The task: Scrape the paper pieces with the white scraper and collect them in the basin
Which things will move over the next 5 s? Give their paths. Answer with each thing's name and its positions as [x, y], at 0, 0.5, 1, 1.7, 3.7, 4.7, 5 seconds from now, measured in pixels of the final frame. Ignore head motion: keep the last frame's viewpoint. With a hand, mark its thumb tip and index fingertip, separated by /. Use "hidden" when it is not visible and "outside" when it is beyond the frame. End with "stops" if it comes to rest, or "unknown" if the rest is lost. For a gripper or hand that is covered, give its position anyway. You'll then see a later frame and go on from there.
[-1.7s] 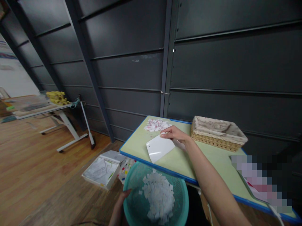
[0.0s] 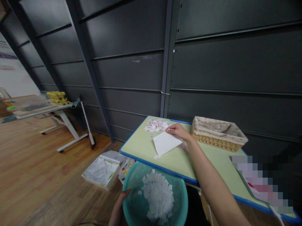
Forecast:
white plastic scraper: [166, 143] [166, 143] [161, 146] [167, 129] [169, 131] [171, 135] [170, 138]
right hand: [167, 133]/[166, 135] [167, 132]/[167, 135] [161, 135]/[163, 138] [173, 122]/[172, 122] [174, 123]/[173, 123] [174, 126]/[171, 127] [173, 127]/[171, 129]

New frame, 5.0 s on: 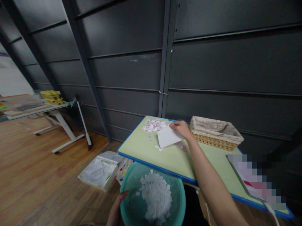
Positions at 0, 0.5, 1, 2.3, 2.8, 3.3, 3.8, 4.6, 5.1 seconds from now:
white plastic scraper: [168, 137] [168, 138] [168, 138] [162, 149] [166, 141] [169, 132] [173, 134] [171, 134] [170, 137]
left hand: [133, 193]/[136, 190] [131, 190]/[134, 189] [131, 189]/[133, 187] [135, 189]/[138, 184] [134, 188]/[138, 185] [133, 187]/[137, 184] [135, 191]/[139, 185] stops
right hand: [171, 127]/[169, 128] [170, 128]/[168, 130] [170, 126]/[168, 129] [166, 137]/[164, 139] [171, 132]/[168, 134] [178, 126]/[176, 126] [178, 127]/[176, 127] [178, 127]/[175, 128] [177, 128]/[174, 130]

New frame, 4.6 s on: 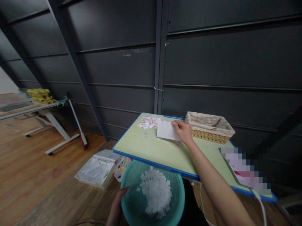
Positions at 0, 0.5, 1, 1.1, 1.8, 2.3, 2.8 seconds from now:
white plastic scraper: [167, 131] [166, 133] [170, 135] [172, 136] [174, 139] [164, 149] [174, 128]
right hand: [173, 123]/[170, 124] [171, 124]/[169, 126] [174, 125]/[171, 128] [176, 126]/[173, 129] [176, 128]/[175, 131] [164, 136]/[164, 139] [183, 120]/[181, 121]

